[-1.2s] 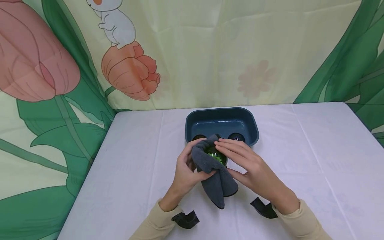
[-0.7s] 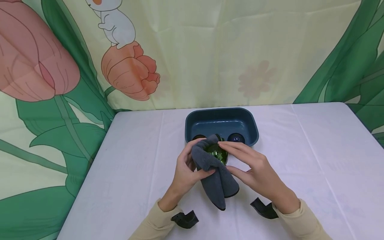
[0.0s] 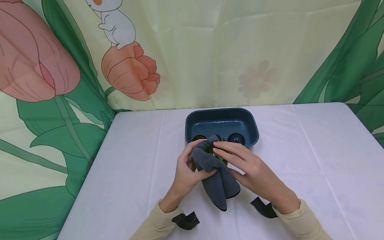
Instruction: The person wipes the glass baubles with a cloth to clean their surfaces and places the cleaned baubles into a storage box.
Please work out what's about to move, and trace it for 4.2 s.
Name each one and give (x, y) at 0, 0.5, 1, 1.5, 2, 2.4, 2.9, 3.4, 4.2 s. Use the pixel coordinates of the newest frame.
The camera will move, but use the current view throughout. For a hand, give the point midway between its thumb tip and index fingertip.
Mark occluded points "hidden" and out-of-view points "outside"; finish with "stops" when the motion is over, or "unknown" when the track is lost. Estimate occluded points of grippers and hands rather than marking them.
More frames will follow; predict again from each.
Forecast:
green glass bauble: (218, 154) (219, 154) (220, 153) (225, 147) (231, 137) (230, 134) (226, 135) (224, 134) (220, 136)
dark gray cleaning cloth: (215, 173) (216, 174) (215, 171) (212, 167) (216, 163) (213, 162) (207, 166) (204, 170) (200, 178)
left hand: (212, 153) (213, 153) (211, 152) (210, 150) (213, 150) (209, 151) (201, 160) (194, 164) (186, 176)
right hand: (223, 161) (225, 158) (226, 157) (229, 149) (233, 139) (233, 136) (228, 137) (225, 135) (220, 136)

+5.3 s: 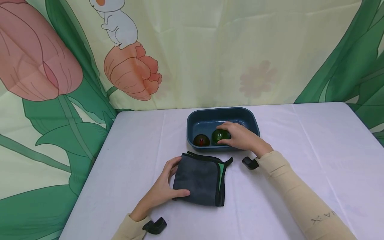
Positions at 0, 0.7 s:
left hand: (187, 174) (185, 164)

